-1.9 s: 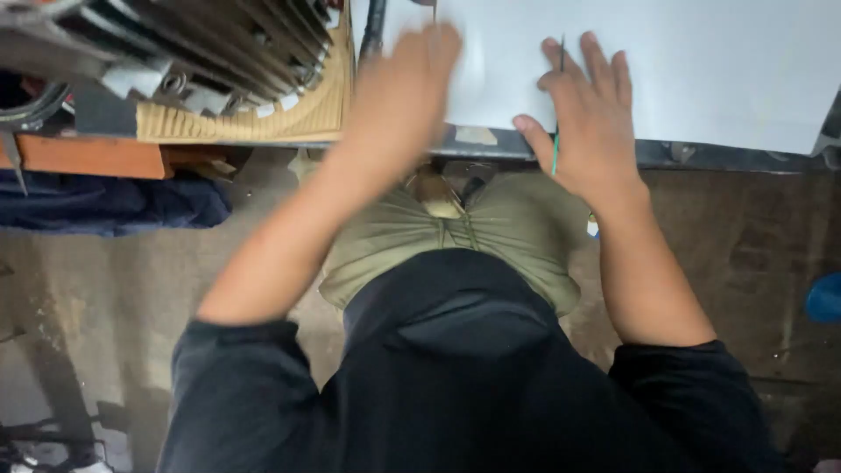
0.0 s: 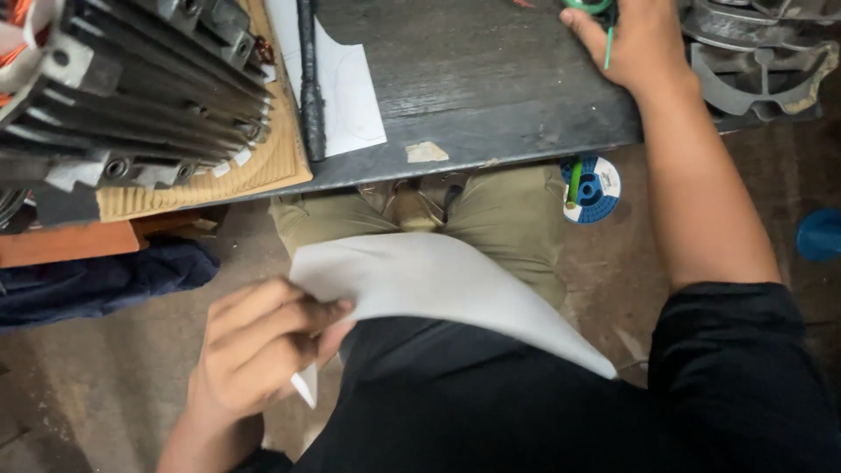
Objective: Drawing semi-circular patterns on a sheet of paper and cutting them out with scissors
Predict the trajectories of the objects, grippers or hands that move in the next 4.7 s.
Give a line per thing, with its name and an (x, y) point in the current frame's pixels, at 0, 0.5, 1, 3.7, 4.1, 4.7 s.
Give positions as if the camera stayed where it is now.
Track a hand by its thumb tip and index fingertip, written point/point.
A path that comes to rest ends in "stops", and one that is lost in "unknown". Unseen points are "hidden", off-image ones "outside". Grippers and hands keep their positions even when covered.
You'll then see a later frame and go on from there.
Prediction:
large white paper sheet: (447, 282) (542, 170) (569, 35) (512, 112) (524, 120) (527, 68)
thin green pen: hidden hidden (828, 173) (589, 77) (600, 89) (607, 54)
left hand: (352, 320)/(296, 353) (340, 132)/(352, 61) outside/(427, 91) unknown

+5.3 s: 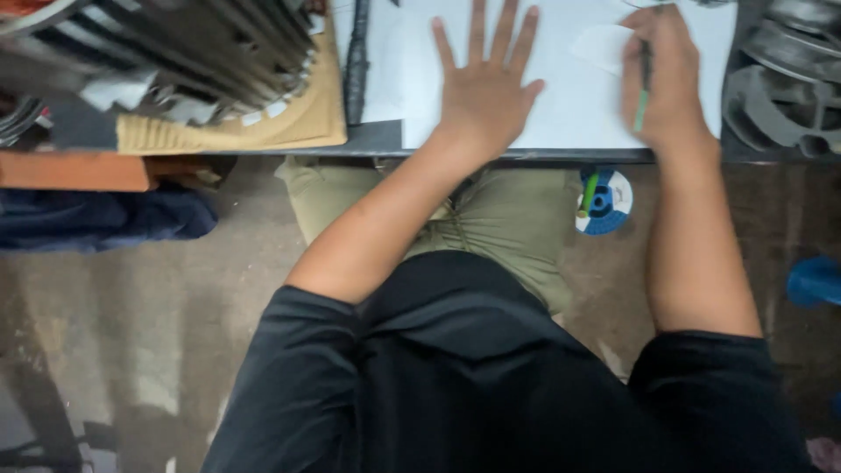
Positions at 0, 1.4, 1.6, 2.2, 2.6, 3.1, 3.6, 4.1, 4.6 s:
large white paper sheet: (565, 72) (562, 89) stops
thin green pen: (645, 76) (488, 109) (490, 111) (494, 112) (498, 112) (499, 114) (499, 115) (499, 103) (479, 57)
small semicircular paper template: (605, 47) (449, 135) stops
left hand: (544, 79)/(534, 10) (412, 151)/(411, 145) (411, 151)/(410, 144) (416, 151)/(412, 140) (416, 150)/(415, 141) (415, 151)/(414, 142) (441, 177)/(440, 157) (471, 175)/(471, 141) (467, 161)/(466, 143)
right hand: (640, 41)/(632, 42) (449, 124)/(479, 118) (449, 127)/(480, 118) (450, 124)/(484, 116) (452, 121)/(486, 117) (450, 122)/(487, 118) (453, 123)/(489, 118) (457, 109)/(462, 105) (428, 97)/(409, 97)

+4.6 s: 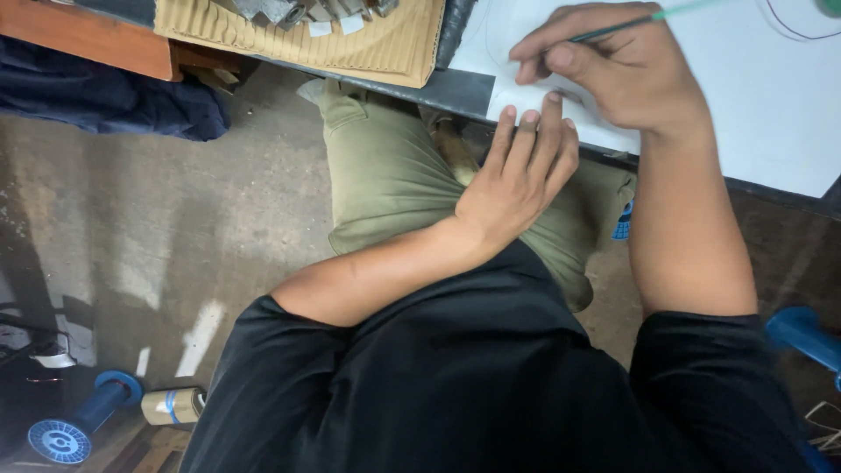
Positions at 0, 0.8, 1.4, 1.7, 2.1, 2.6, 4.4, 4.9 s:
thin green pen: (631, 22) (551, 41) (654, 51) (680, 117) (730, 121) outside hidden hidden
small semicircular paper template: (541, 108) (541, 108) (541, 108) (541, 108) (541, 108) (638, 133) (632, 135) (630, 133)
left hand: (558, 143)/(564, 122) (557, 147)/(566, 127) (556, 148)/(577, 116) (551, 149)/(580, 115) (541, 144)/(581, 119) (632, 175)/(680, 145) (619, 176)/(667, 148) (620, 174)/(669, 146)
right hand: (549, 56)/(519, 50) (502, 69)/(508, 72) (603, 62)/(594, 80) (622, 110)/(619, 115) (648, 119)/(642, 124) (795, 82)/(778, 98) unknown

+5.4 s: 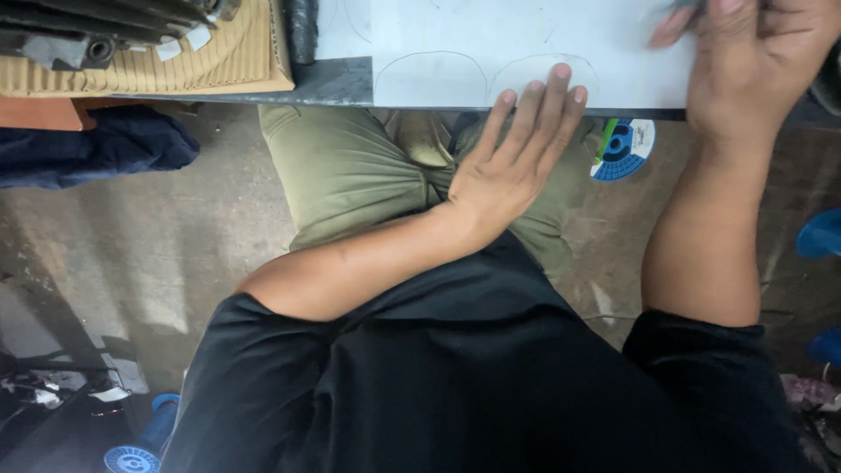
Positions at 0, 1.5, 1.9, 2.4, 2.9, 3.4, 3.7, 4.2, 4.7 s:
large white paper sheet: (562, 39) (562, 39) (562, 39) (562, 39) (562, 39) (579, 35) (522, 36) stops
thin green pen: (696, 7) (536, 21) (562, 17) (660, 33) (695, 74) (739, 68) (632, 73) (696, 65) (701, 72)
small semicircular paper template: (544, 81) (543, 83) (543, 83) (543, 83) (543, 83) (517, 84) (452, 82) (601, 83) (594, 86)
left hand: (543, 133)/(579, 92) (547, 140)/(575, 103) (553, 133)/(576, 95) (552, 125)/(580, 93) (553, 126)/(581, 94) (479, 145)/(549, 98) (463, 147)/(494, 97) (585, 140)/(615, 92) (583, 147)/(613, 103)
right hand: outside (518, 50)/(505, 60) (543, 35)/(535, 50) (632, 34)/(614, 64) (634, 89)/(618, 99) (713, 44)/(703, 15) (596, 66)/(618, 25) (637, 69)/(652, 27) (634, 69)/(655, 21)

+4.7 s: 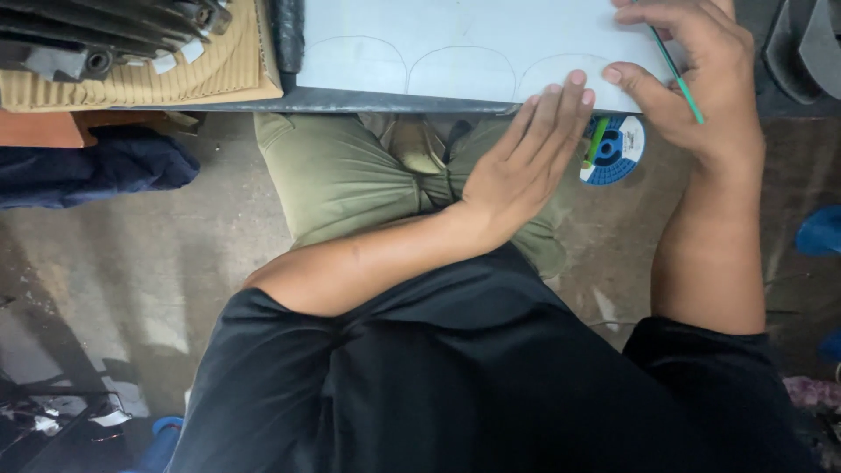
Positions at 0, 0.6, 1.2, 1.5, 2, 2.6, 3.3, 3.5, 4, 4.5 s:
thin green pen: (670, 62) (674, 65) (674, 70) (674, 67) (690, 22) (561, 42) (567, 32) (581, 23) (705, 50) (795, 53)
left hand: (565, 141)/(590, 96) (556, 143)/(588, 99) (561, 143)/(587, 98) (562, 143)/(589, 97) (573, 138)/(590, 95) (566, 139)/(578, 96) (570, 138)/(582, 95) (574, 135)/(591, 90) (577, 130)/(590, 93) (575, 126)/(593, 95)
right hand: (608, 63)/(623, 17) (606, 69)/(629, 20) (610, 71)/(629, 23) (606, 71)/(631, 22) (619, 46)/(594, 48) (533, 62)/(524, 69) (540, 36)/(536, 61) (570, 16)/(564, 47) (661, 48)/(645, 73) (760, 67)/(723, 60)

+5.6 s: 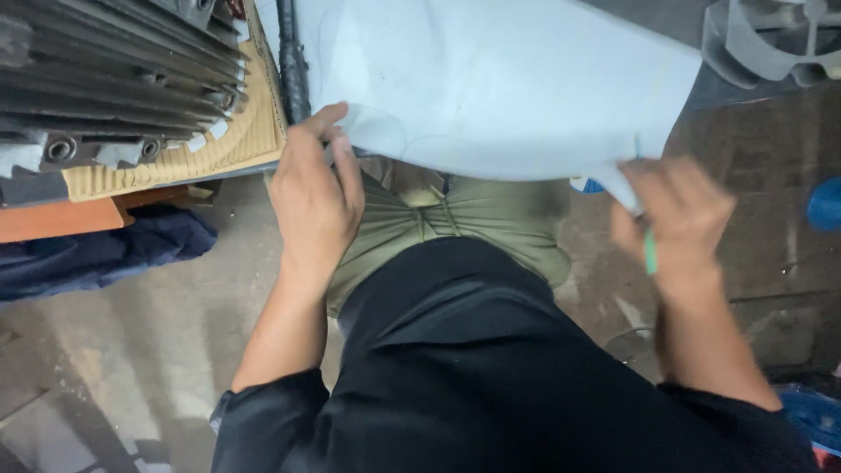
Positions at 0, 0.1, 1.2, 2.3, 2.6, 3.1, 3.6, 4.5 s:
large white paper sheet: (506, 85) (496, 87) (487, 62) (485, 40) (478, 56) stops
thin green pen: (645, 210) (633, 223) (465, 180) (512, 69) (500, 97) (506, 101) (512, 101) (513, 99)
small semicircular paper template: (338, 131) (331, 130) (390, 21) (429, 90) (446, 105) (447, 108) stops
left hand: (335, 140)/(334, 129) (323, 138)/(319, 131) (370, 7)/(365, 13) (474, 144)/(454, 104) (490, 181)/(471, 118) (499, 185)/(473, 118) (502, 189)/(474, 121) (495, 186)/(476, 124)
right hand: (614, 192)/(618, 167) (612, 204)/(608, 190) (433, 196)/(424, 153) (478, 72)/(472, 55) (473, 92)/(458, 88) (470, 107)/(464, 95) (471, 107)/(468, 97) (474, 100)/(469, 96)

